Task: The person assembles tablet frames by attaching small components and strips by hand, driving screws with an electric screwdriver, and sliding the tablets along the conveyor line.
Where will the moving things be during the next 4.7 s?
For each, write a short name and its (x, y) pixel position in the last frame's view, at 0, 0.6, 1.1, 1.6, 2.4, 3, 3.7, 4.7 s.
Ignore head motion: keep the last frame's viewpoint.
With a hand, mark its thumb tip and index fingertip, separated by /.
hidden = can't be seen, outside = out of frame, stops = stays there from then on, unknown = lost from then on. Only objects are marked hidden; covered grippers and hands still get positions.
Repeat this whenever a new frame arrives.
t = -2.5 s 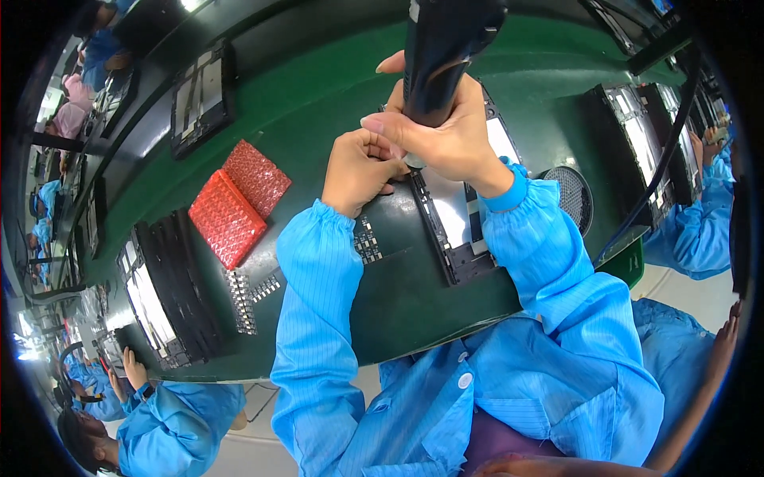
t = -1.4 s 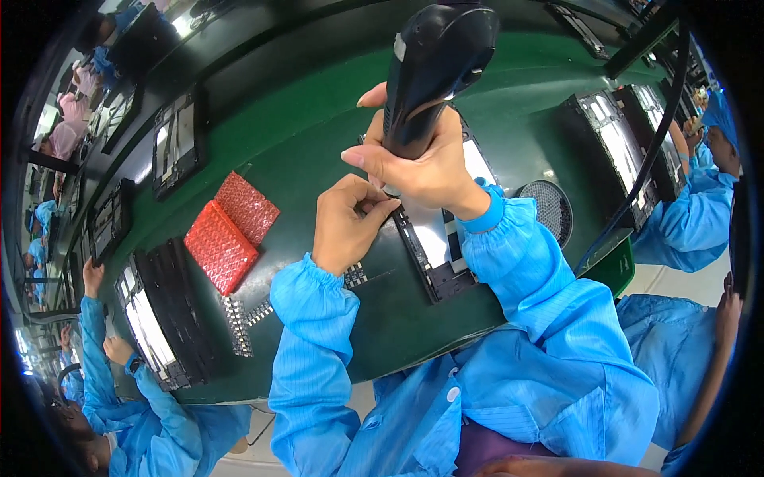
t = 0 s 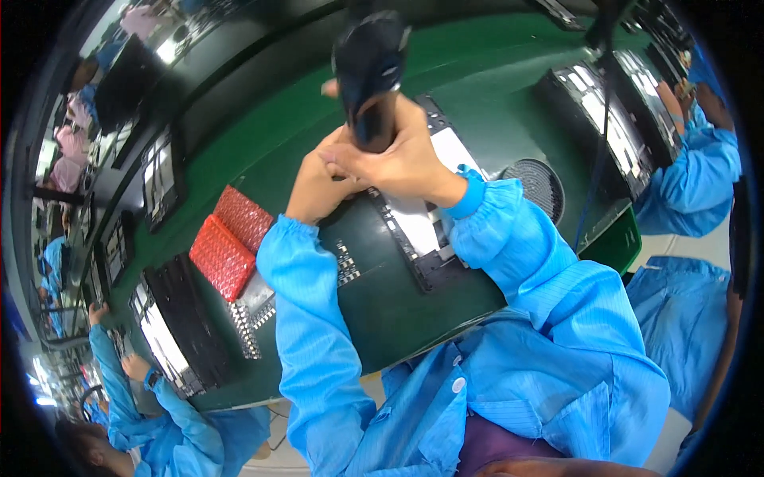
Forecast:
black electric screwdriver: (370, 83) (568, 108) (556, 101) (553, 90) (451, 100) (377, 110) (491, 68) (531, 134)
black tablet frame with silver panels: (424, 200) (428, 220) (428, 220) (442, 228) (442, 228) (443, 230) (421, 192) (264, 85)
left hand: (368, 184)/(358, 134) (373, 222)/(357, 160) (372, 218)/(355, 159) (404, 215)/(396, 199) (394, 223)/(383, 212) (371, 201)/(369, 208) (447, 275)/(446, 252) (173, 369)/(176, 376)
right hand: (334, 156)/(345, 110) (515, 130)/(527, 98) (505, 135)/(518, 105) (468, 128)/(483, 71) (364, 180)/(368, 113) (336, 184)/(332, 139) (387, 152)/(399, 100) (458, 179)/(472, 132)

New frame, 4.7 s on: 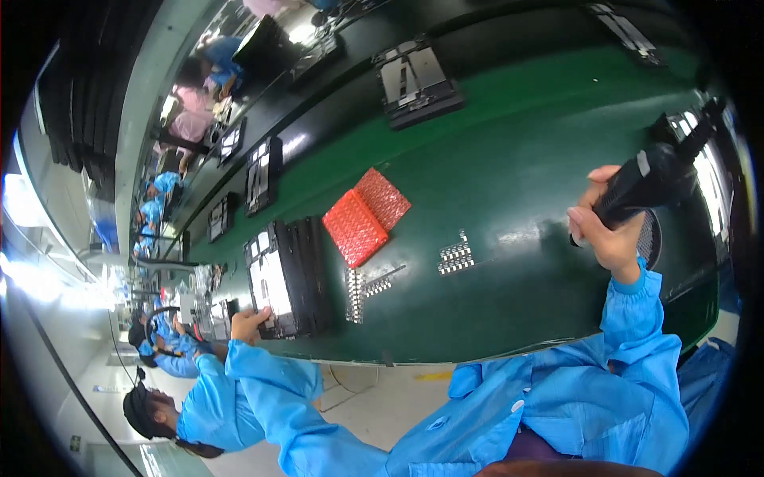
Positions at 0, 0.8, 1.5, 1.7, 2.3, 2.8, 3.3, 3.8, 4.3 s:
black electric screwdriver: (641, 185) (677, 154) (673, 143) (663, 144) (682, 165) (611, 142) (605, 144) (569, 137) (535, 140)
black tablet frame with silver panels: (270, 281) (532, 237) (580, 230) (567, 229) (553, 243) stops
left hand: (268, 307)/(267, 314) (486, 279)/(472, 252) (562, 320)/(570, 297) (559, 319)/(566, 294) (460, 242)/(450, 223) (473, 254)/(471, 231) (465, 247)/(463, 235) (511, 217)/(511, 214) (511, 215)/(507, 208)
right hand: (576, 210)/(595, 171) (638, 167)/(653, 139) (634, 165)/(647, 141) (627, 166)/(639, 138) (624, 178)/(638, 135) (538, 180)/(551, 129) (533, 185)/(546, 127) (507, 187)/(518, 139) (487, 189)/(494, 146)

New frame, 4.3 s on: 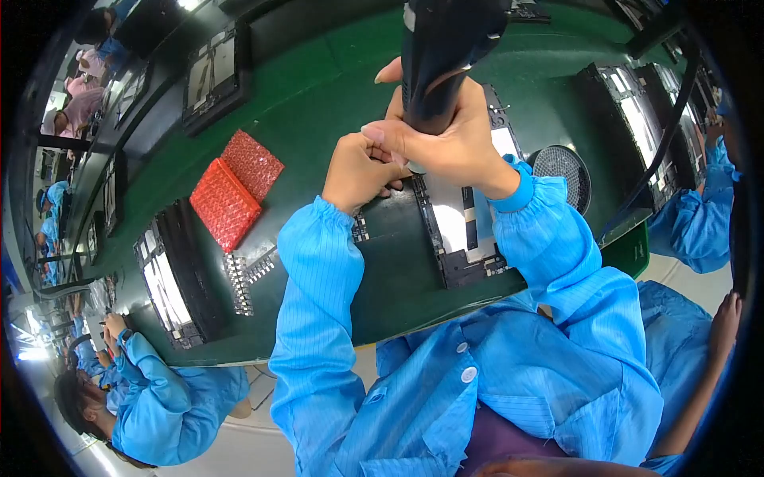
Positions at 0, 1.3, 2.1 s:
black electric screwdriver: (442, 66) (639, 105) (596, 96)
black tablet frame with silver panels: (466, 193) (480, 181) (491, 190)
left hand: (408, 165)/(402, 158) (407, 175)/(375, 108) (400, 184)/(376, 120)
right hand: (377, 130)/(385, 75) (569, 113)/(585, 71) (550, 120)/(564, 89)

